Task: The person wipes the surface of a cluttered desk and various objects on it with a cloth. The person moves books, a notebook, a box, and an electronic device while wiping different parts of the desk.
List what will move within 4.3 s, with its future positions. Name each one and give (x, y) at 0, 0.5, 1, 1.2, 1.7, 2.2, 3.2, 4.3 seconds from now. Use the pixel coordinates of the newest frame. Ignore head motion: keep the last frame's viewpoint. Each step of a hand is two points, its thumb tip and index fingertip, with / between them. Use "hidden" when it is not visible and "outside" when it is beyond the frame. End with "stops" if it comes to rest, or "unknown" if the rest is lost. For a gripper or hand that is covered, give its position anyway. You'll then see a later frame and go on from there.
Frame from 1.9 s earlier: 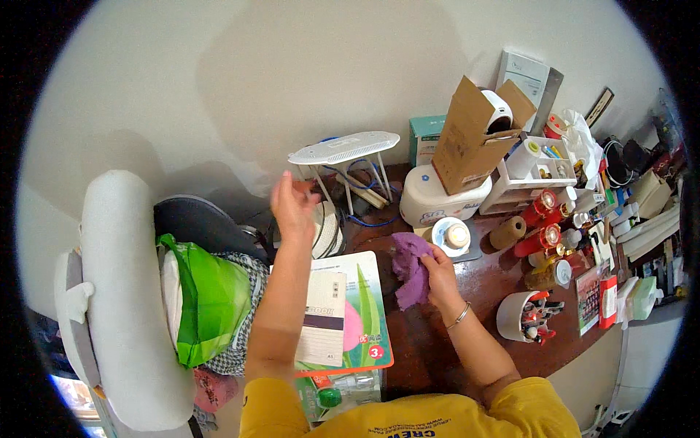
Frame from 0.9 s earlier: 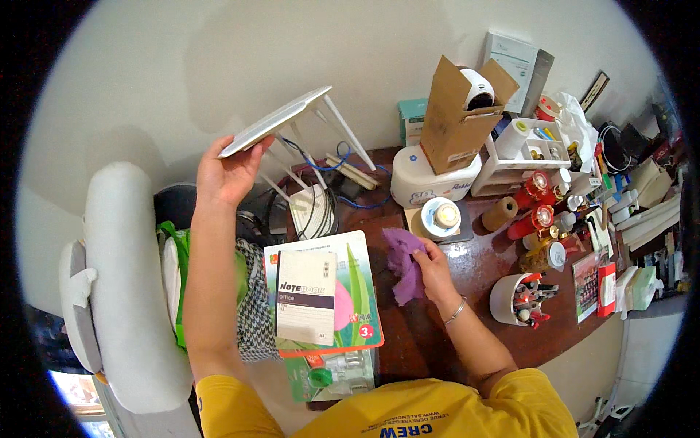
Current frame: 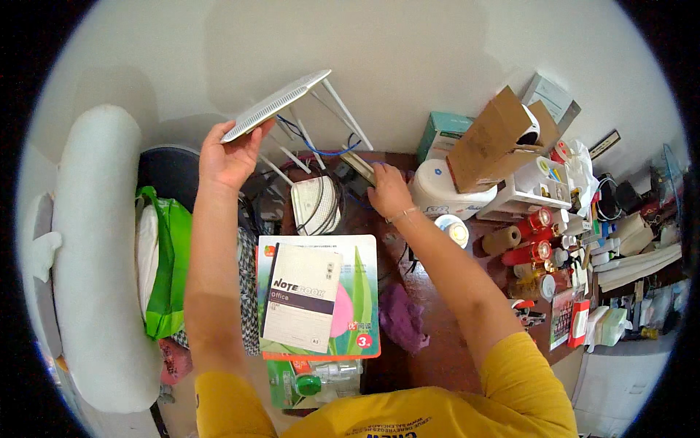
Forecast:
white router with antennas: (278, 105) (272, 118) (282, 122) (282, 122) (287, 119) (289, 121) (295, 133) (283, 165)
purple cloth: (401, 318) (401, 318) (401, 318) (401, 318) (401, 318) (401, 318) (386, 254) hidden
beige power strip: (360, 168) (352, 149) (355, 150) (359, 157) (365, 162) stops
left hand: (232, 122)/(253, 117) (226, 135)/(247, 128) (232, 140)/(255, 131) (232, 141)/(255, 131) (238, 138)/(259, 128) (241, 140)/(261, 130) (246, 152)/(262, 140) (224, 190)/(234, 174)
right hand: (371, 189)/(376, 169) (378, 157)/(377, 152) (383, 159)/(382, 150) (383, 170)/(385, 164) (331, 220)/(348, 217) (328, 214)/(336, 219) (387, 281)/(384, 258) (385, 161)/(386, 161)

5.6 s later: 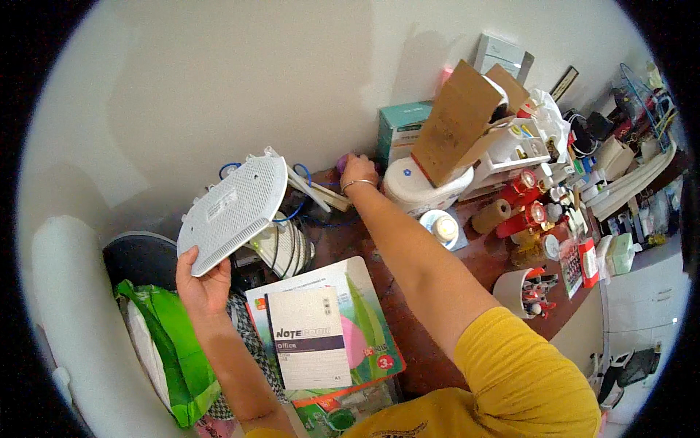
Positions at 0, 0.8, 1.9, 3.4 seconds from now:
white router with antennas: (233, 212) (240, 209) (242, 208) (252, 189)
purple cloth: (345, 164) (344, 172) (365, 206) (334, 207)
left hand: (194, 246)/(199, 226) (203, 247)/(206, 224) (204, 244)/(207, 221) (206, 222)/(212, 202)
right hand: (346, 174)/(347, 165) (353, 174)/(347, 159) (369, 229)/(370, 218) (344, 220)/(343, 212)

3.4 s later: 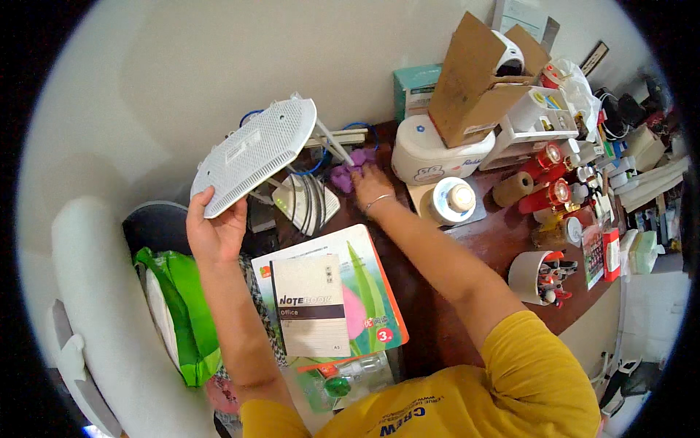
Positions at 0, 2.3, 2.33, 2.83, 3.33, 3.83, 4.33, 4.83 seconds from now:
white router with antennas: (254, 154) (365, 112) (363, 113) (357, 127) (357, 127) (357, 127) (357, 127) (352, 109)
purple cloth: (348, 172) (401, 225) (401, 223) (380, 215) (246, 226) (269, 184) (309, 201) (313, 184)
left hand: (207, 189)/(215, 170) (306, 106)/(327, 110) (301, 109)/(324, 113) (281, 162)/(301, 153) (239, 227)/(235, 212) (271, 196)/(263, 179) (306, 222)/(310, 210) (312, 207)/(313, 193)
right hand: (358, 185)/(357, 177) (414, 230)/(411, 224) (415, 229)/(412, 222) (397, 222)/(391, 211) (316, 196)/(320, 191) (322, 241)/(344, 228) (302, 161)/(317, 160) (308, 152)/(322, 151)

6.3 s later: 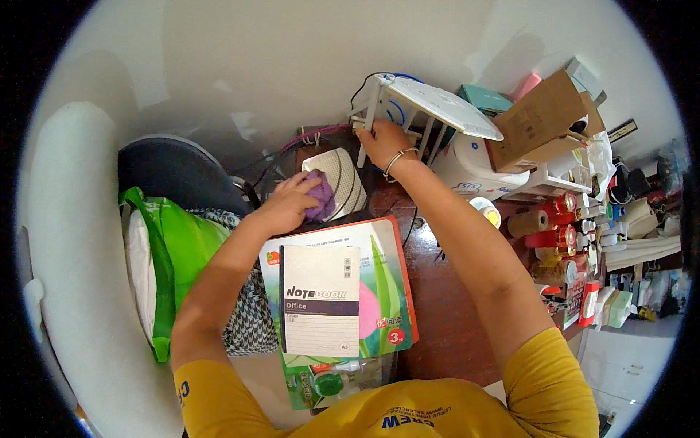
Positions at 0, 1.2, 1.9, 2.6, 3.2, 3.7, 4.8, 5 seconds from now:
white router with antennas: (440, 106) (425, 96) stops
purple cloth: (319, 195) (310, 200) (282, 170) (298, 195) hidden hidden (280, 166) (265, 157)
small white modem with coiled black cable: (338, 183) (344, 182) (341, 179) (339, 179) (353, 181) (354, 182) (340, 177) (338, 178)
left hand: (301, 211)/(317, 207) (316, 189)/(317, 192) (282, 164)/(284, 159) (315, 165)/(318, 143) (341, 160)/(349, 142) (330, 155)/(332, 138) (264, 167)/(264, 160) (251, 149)/(249, 140)
right hand: (358, 131)/(368, 135) (351, 174)/(376, 188) (351, 170)/(366, 179) (351, 172)/(360, 178) (366, 177)/(371, 185) (368, 181)/(375, 187) (353, 172)/(366, 183) (353, 175)/(370, 181)

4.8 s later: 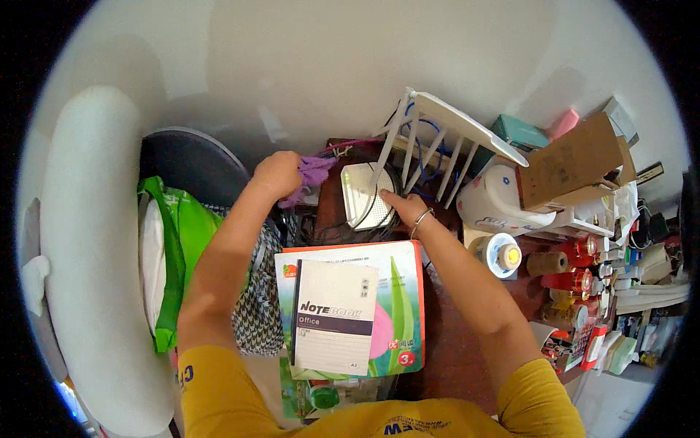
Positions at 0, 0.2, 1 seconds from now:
purple cloth: (310, 176) (295, 166) (319, 213)
left hand: (293, 175)/(293, 168) (282, 156)/(281, 146) (315, 230)/(319, 219)
right hand: (381, 192)/(392, 203) (381, 194)/(397, 202) (395, 207)/(405, 210)

